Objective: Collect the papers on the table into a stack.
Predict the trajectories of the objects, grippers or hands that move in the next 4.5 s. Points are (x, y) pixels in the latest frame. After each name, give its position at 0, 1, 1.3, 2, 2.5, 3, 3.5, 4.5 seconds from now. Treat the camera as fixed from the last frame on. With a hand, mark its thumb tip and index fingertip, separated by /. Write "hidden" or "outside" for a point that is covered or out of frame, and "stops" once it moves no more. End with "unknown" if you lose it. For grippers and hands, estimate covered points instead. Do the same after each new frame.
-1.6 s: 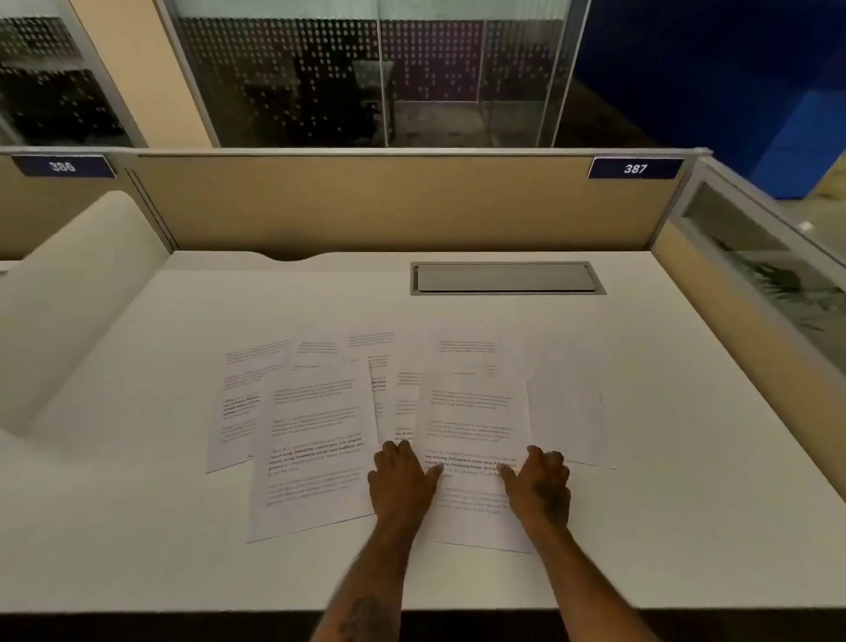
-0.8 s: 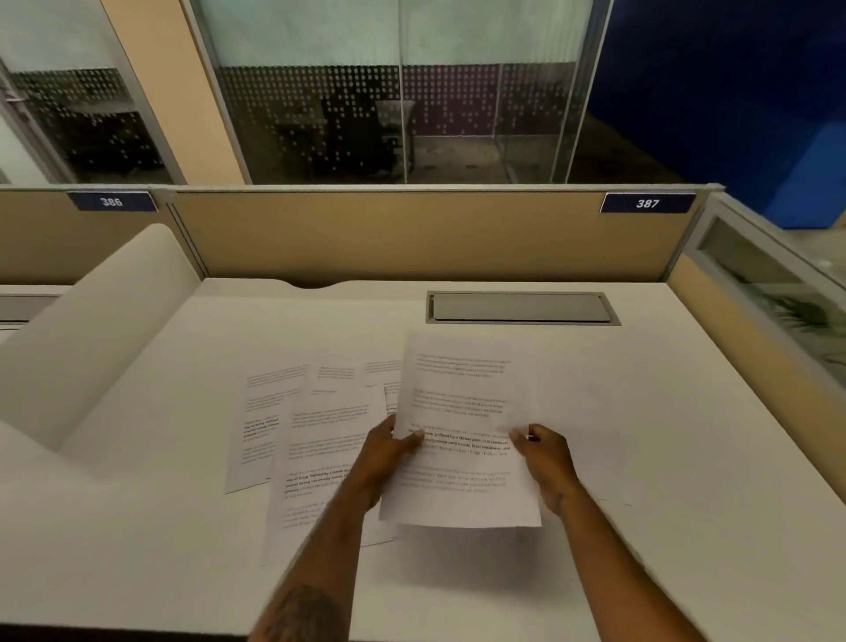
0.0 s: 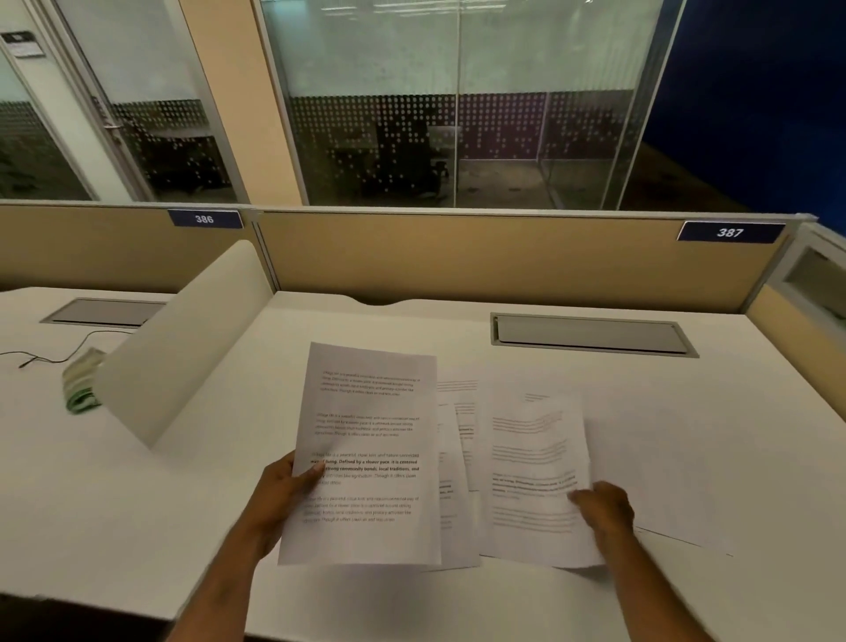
stack of printed white papers: (366, 454) (315, 454) (315, 443) (381, 389) (437, 383) (459, 381) (456, 376) (426, 377)
printed white paper sheet: (453, 496) (409, 488) (410, 457) hidden hidden hidden hidden hidden
white paper sheet with blank back: (654, 466) (654, 466) (654, 466) (654, 466) (654, 466) (666, 463) (691, 456) (586, 453)
left hand: (326, 467)/(331, 458) (271, 471)/(277, 459) (273, 462)/(279, 451) (330, 397)/(334, 387) (401, 393)/(397, 375) (421, 399)/(422, 389) (417, 391)/(419, 380) (387, 392)/(389, 382)
right hand: (570, 503)/(578, 502) (456, 509)/(475, 499) (459, 478)/(463, 469) (440, 398)/(440, 389) (488, 381)/(491, 374) (671, 498)/(717, 515) (728, 454)/(740, 449) (605, 480)/(634, 483)

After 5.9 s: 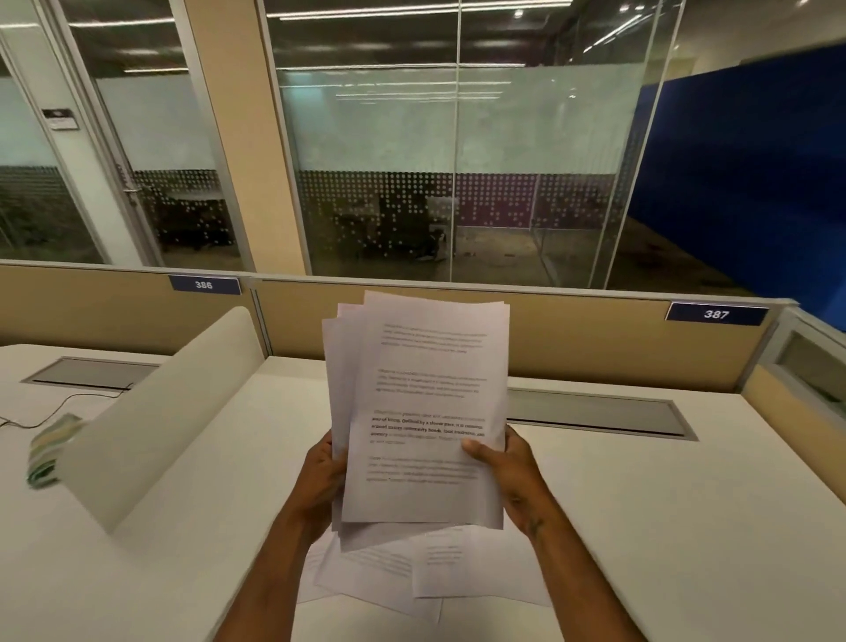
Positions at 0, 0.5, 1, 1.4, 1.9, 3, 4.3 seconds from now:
stack of printed white papers: (423, 416) (390, 430) (347, 441) (343, 430) (325, 436) (343, 411) (267, 478)
white paper sheet with blank back: (509, 563) (509, 563) (528, 526) (536, 432) (478, 515) (529, 403) hidden
printed white paper sheet: (370, 576) (370, 576) (370, 576) (370, 576) (370, 576) (370, 576) (401, 532)
left hand: (362, 437)/(371, 428) (348, 470)/(346, 444) (306, 487)/(305, 465) (298, 474)/(297, 454) (279, 477)/(281, 457) (302, 451)/(302, 429) (235, 489)/(239, 469)
right hand: (461, 446)/(469, 429) (471, 449)/(490, 431) (563, 591)/(584, 593) (545, 473)/(549, 459) (408, 549)/(432, 545) (553, 450)/(555, 432) (413, 549)/(453, 549)

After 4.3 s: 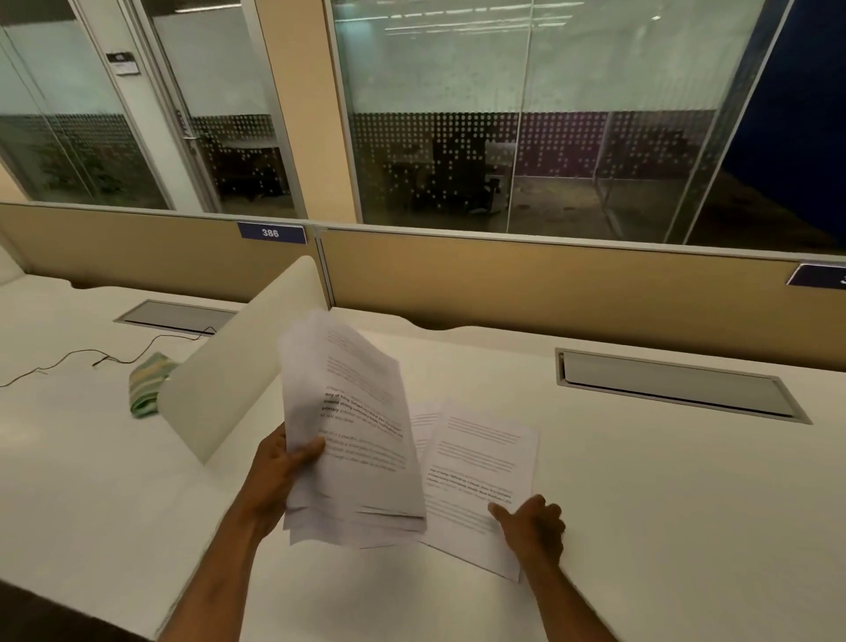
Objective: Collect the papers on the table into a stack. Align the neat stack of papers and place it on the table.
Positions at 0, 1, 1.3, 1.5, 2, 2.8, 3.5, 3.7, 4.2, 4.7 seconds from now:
stack of printed white papers: (354, 430) (278, 491) (291, 502) (303, 506) (330, 416) (500, 435) (654, 478) (647, 503) (645, 495) (669, 509)
printed white paper sheet: (476, 490) (410, 467) (415, 475) (428, 468) (428, 380) hidden hidden hidden hidden hidden
printed white paper sheet: (423, 426) (423, 426) (423, 426) (413, 428) (413, 341) hidden hidden hidden hidden hidden
left hand: (325, 438)/(327, 418) (228, 509)/(234, 489) (242, 530)/(246, 512) (250, 534)/(253, 515) (295, 451)/(298, 435) (435, 424)/(443, 408) (609, 484)/(598, 450) (611, 504)/(597, 469) (607, 488)/(601, 463) (606, 411)/(619, 431)
right hand: (491, 508)/(530, 512) (444, 488)/(471, 488) (444, 499)/(463, 492) (456, 484)/(463, 473) (457, 408)/(464, 389) (540, 460)/(555, 429) (697, 493)/(700, 469) (694, 509)/(698, 482) (697, 482)/(693, 476) (764, 436)/(724, 465)

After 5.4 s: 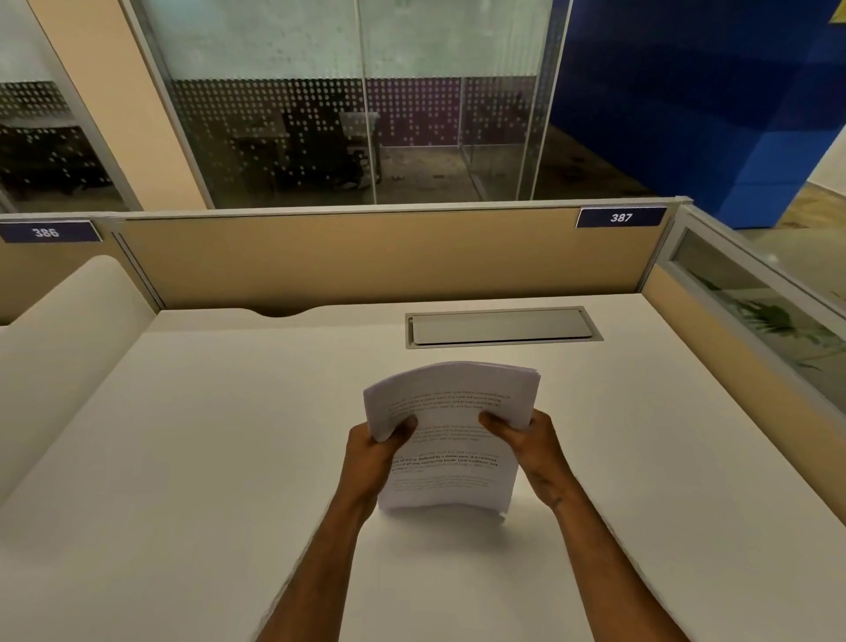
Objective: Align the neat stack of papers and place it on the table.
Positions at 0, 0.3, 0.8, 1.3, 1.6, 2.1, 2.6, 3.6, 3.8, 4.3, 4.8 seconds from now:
stack of printed white papers: (449, 437) (451, 438) (452, 437) (427, 407) (439, 428) (448, 427) (446, 440) (417, 433) (428, 384) (433, 354) (401, 348)
left hand: (414, 420)/(419, 411) (425, 431)/(419, 409) (416, 412)/(420, 400) (371, 387)/(370, 380) (372, 426)/(377, 410) (378, 399)/(385, 403) (379, 428)/(380, 422) (398, 344)/(381, 323) (362, 335)/(310, 312) (378, 430)/(393, 429) (343, 411)/(358, 416)
right hand: (479, 415)/(482, 400) (489, 408)/(488, 399) (506, 380)/(492, 390) (516, 449)/(504, 434) (518, 418)/(504, 409) (515, 409)/(509, 396) (514, 417)/(507, 406) (498, 438)/(485, 443) (504, 418)/(490, 414) (495, 405)/(484, 396) (464, 397)/(455, 405)

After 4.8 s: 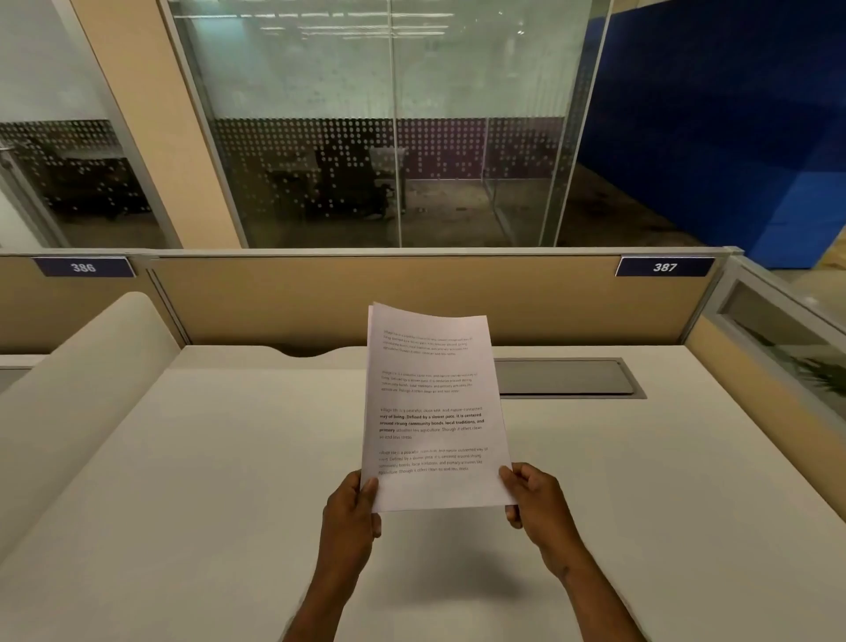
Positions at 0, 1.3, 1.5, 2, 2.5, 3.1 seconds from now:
stack of printed white papers: (434, 410) (391, 391) stops
left hand: (370, 481)/(386, 488) (346, 421)/(353, 433) (345, 416)/(348, 432) (335, 433)/(339, 432) (335, 435)/(340, 434) (339, 435)/(332, 439)
right hand: (503, 472)/(492, 480) (438, 422)/(432, 433) (439, 433)/(435, 434) stops

